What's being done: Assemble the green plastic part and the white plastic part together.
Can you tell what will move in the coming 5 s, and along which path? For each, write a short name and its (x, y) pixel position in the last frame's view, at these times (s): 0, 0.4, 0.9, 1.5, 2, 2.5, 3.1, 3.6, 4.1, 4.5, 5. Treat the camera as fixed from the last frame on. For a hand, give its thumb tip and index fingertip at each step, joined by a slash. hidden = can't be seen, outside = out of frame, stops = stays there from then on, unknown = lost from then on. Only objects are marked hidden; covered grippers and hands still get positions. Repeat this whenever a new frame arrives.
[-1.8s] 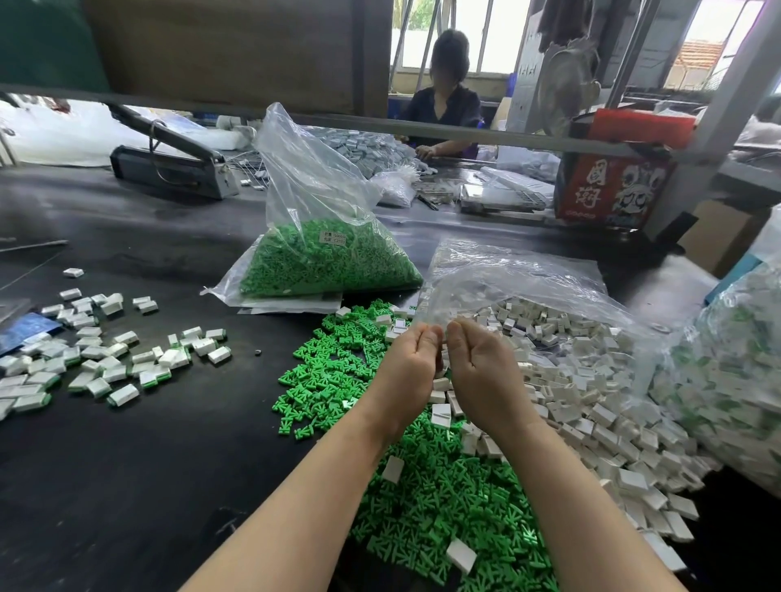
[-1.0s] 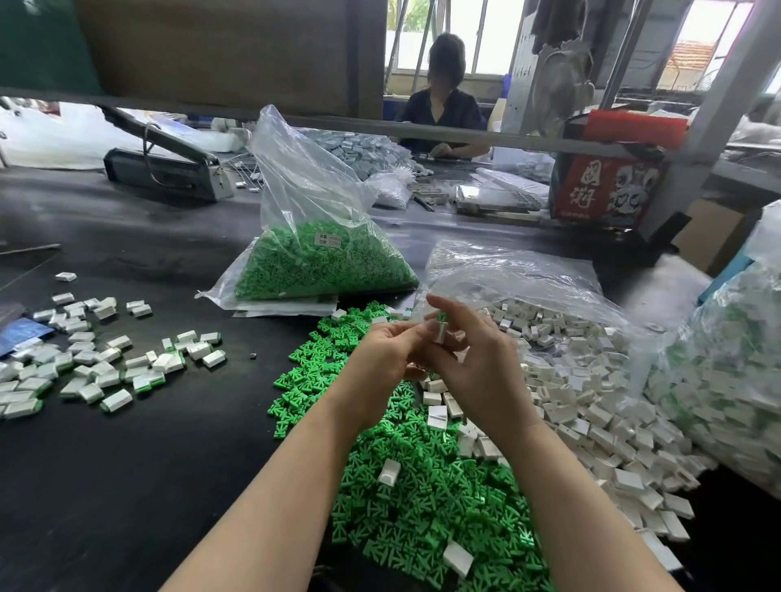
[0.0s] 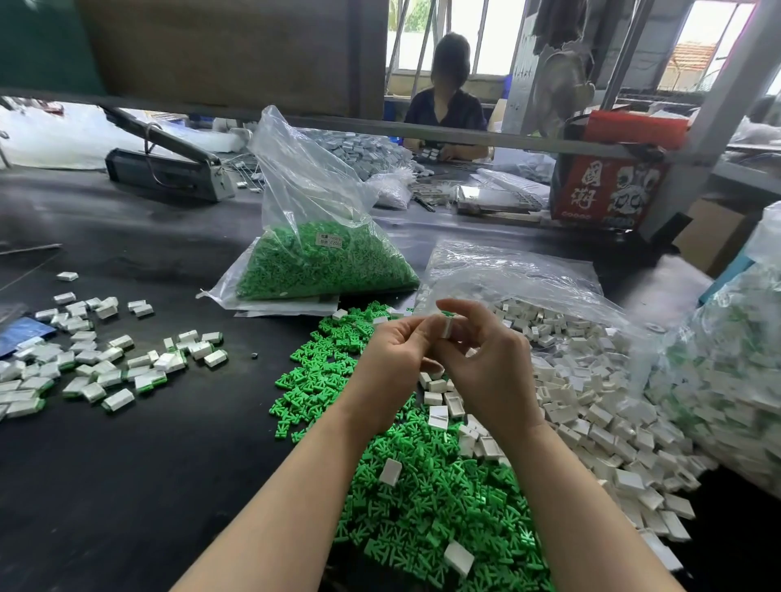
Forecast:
white plastic housing: (447, 328) (447, 325) (446, 325) (445, 320) (426, 320) (427, 327) (423, 321) (425, 324) (417, 327) stops
green plastic clip: (448, 316) (447, 311) (447, 314) (447, 314) (436, 315) (435, 318) (431, 313) (432, 315) (427, 314) (423, 314) (418, 317)
left hand: (443, 317)/(474, 326) (442, 313)/(465, 329) (448, 310)/(474, 321) (452, 327)/(448, 321) (448, 329)/(425, 302) (440, 330)/(432, 314) (437, 332)/(425, 317) (447, 337)/(424, 318) (436, 338)/(420, 325) (431, 333)/(417, 320) (430, 336)/(413, 325)
right hand: (428, 334)/(437, 301) (425, 331)/(440, 299) (427, 329)/(437, 305) (424, 326)/(444, 298) (441, 320)/(431, 325) (432, 325)/(436, 326) (440, 323)/(433, 317) (440, 322)/(437, 310) (434, 331)/(422, 315) (439, 325)/(432, 309) (430, 331)/(425, 324)

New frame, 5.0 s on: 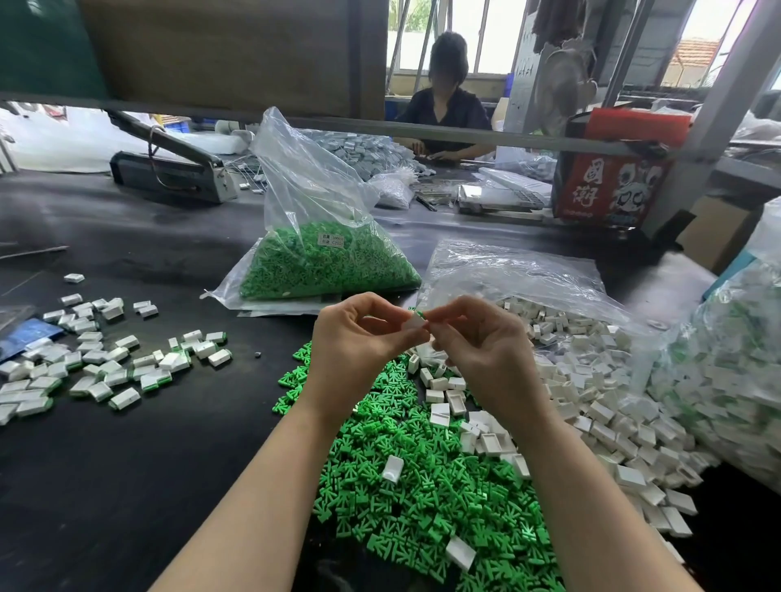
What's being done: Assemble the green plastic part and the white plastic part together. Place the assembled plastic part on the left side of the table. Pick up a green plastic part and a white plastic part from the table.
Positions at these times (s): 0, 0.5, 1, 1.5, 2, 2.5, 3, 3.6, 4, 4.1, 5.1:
white plastic housing: hidden hidden hidden (397, 332) (378, 315) (386, 316) (392, 315) (400, 315) (406, 319) (410, 319) (418, 333)
left hand: (430, 333)/(414, 323) (205, 356)/(197, 355) (376, 329)/(376, 329) (393, 325)/(396, 327) (379, 309)/(383, 310) (390, 328)/(388, 306) (397, 326)/(399, 302) (408, 323)/(413, 300) (407, 319)/(405, 312) (408, 319)/(406, 312) (423, 336)/(431, 343)
right hand: (431, 329)/(426, 322) (454, 356)/(445, 357) (427, 386)/(431, 384) (405, 358)/(413, 344) (385, 405)/(383, 389) (387, 405)/(380, 392) (416, 342)/(414, 336) (428, 322)/(429, 312) (426, 327)/(427, 319) (427, 328)/(428, 320) (427, 330)/(425, 314)

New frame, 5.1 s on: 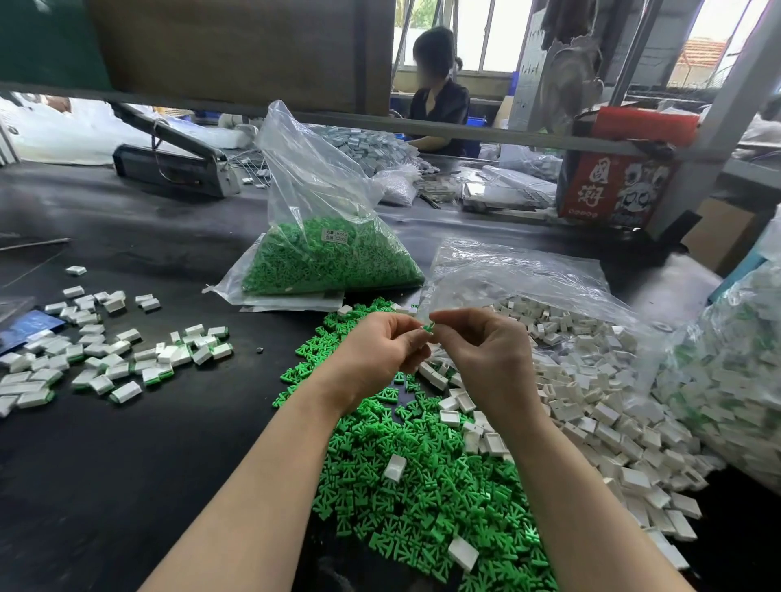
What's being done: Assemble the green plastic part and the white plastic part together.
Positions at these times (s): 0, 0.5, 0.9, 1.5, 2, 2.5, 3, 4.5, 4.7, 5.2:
left hand: (427, 334)/(435, 341) (429, 328)/(438, 334) (426, 327)/(432, 347) (418, 328)/(427, 346) (415, 333)/(423, 351) (421, 333)/(436, 341) (432, 317)/(426, 342) (434, 314)/(448, 338) (433, 319)/(454, 341) (429, 320)/(456, 339)
right hand: (431, 328)/(430, 312) (437, 323)/(433, 307) (438, 323)/(430, 310) (425, 333)/(415, 315) (425, 338)/(412, 331) (431, 337)/(412, 317) (435, 325)/(439, 353) (440, 317)/(429, 343) stops

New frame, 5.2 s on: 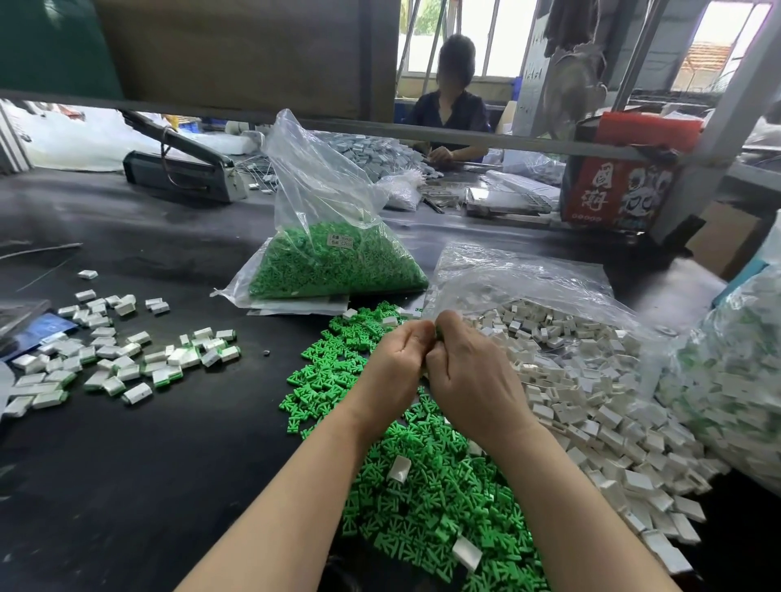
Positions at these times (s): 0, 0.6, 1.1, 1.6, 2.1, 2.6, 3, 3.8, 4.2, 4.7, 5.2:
left hand: (433, 323)/(460, 342) (434, 313)/(454, 299) (438, 320)/(440, 317) (426, 320)/(439, 319) (428, 319)/(439, 323) (429, 318)/(436, 326) (428, 324)/(431, 319) (434, 331)/(435, 328) (433, 332)/(432, 330) (435, 328)/(440, 323) (439, 315)/(445, 301)
right hand: (432, 340)/(433, 347) (445, 303)/(416, 335) (446, 304)/(425, 333) (438, 310)/(412, 325) (439, 310)/(418, 332) (434, 314)/(414, 337) (434, 312)/(406, 348) (436, 318)/(427, 361) (434, 318)/(431, 366) (444, 309)/(425, 359) (446, 321)/(435, 350)

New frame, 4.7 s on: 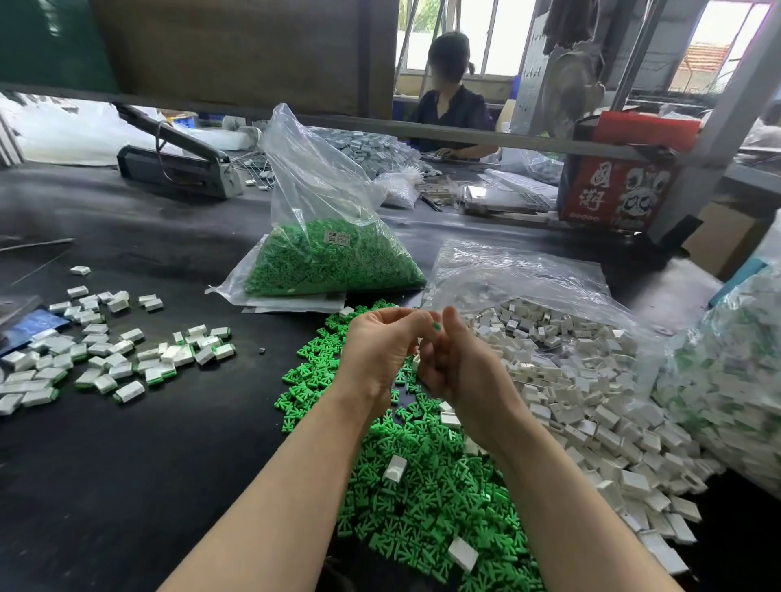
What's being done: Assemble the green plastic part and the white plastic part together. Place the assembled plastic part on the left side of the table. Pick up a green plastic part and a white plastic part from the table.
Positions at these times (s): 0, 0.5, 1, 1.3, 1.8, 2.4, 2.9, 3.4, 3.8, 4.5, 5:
white plastic housing: hidden (439, 317) (424, 318) (371, 327) (298, 340) (231, 352) stops
green plastic clip: (437, 326) (438, 305) (425, 308) (284, 332) hidden hidden hidden hidden hidden hidden hidden
white plastic housing: hidden hidden hidden hidden hidden (427, 367) (395, 312) (390, 309) (402, 316) (429, 326) (433, 323)
green plastic clip: hidden hidden hidden hidden hidden hidden hidden hidden (423, 349) (440, 319) (439, 317)
left hand: (432, 326)/(437, 322) (436, 314)/(442, 300) (430, 324)/(428, 307) (282, 336)/(284, 331) (228, 339)/(218, 323) (434, 355)/(430, 357) (388, 320)/(399, 310) (393, 314)/(399, 302) (401, 319)/(402, 308) (436, 331)/(438, 326) (437, 328)/(439, 321)
right hand: (442, 307)/(421, 358) (444, 319)/(432, 349) (435, 319)/(422, 351) (438, 344)/(434, 362) (450, 364)/(450, 369) (423, 363)/(432, 359) (387, 403)/(395, 385) (390, 405)/(399, 397) (420, 347)/(425, 339) (446, 321)/(450, 309) (438, 323)/(443, 319)

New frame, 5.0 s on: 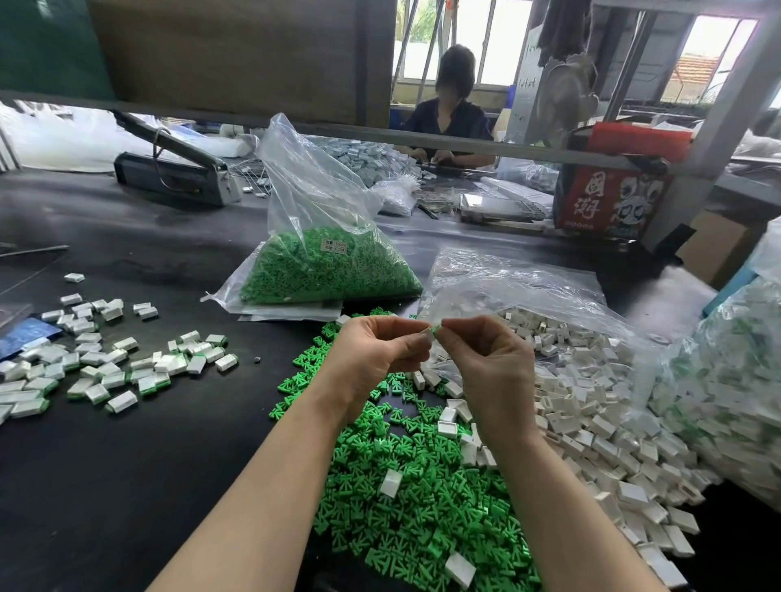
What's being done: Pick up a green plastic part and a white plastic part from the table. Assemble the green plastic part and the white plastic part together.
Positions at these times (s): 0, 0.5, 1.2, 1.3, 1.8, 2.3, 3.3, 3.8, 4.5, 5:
left hand: (434, 338)/(436, 331) (434, 341)/(437, 334) (430, 332)/(438, 356) (431, 334)/(432, 360) (430, 341)/(431, 368) (434, 331)/(449, 354) (432, 327)/(443, 353) (427, 313)/(451, 341) (422, 318)/(425, 313) (420, 322)/(421, 315)
right hand: (435, 333)/(439, 328) (438, 336)/(432, 358) (442, 329)/(441, 361) (441, 331)/(441, 363) (432, 337)/(439, 367) (441, 326)/(433, 357) (432, 336)/(428, 345) (422, 329)/(425, 310) stops

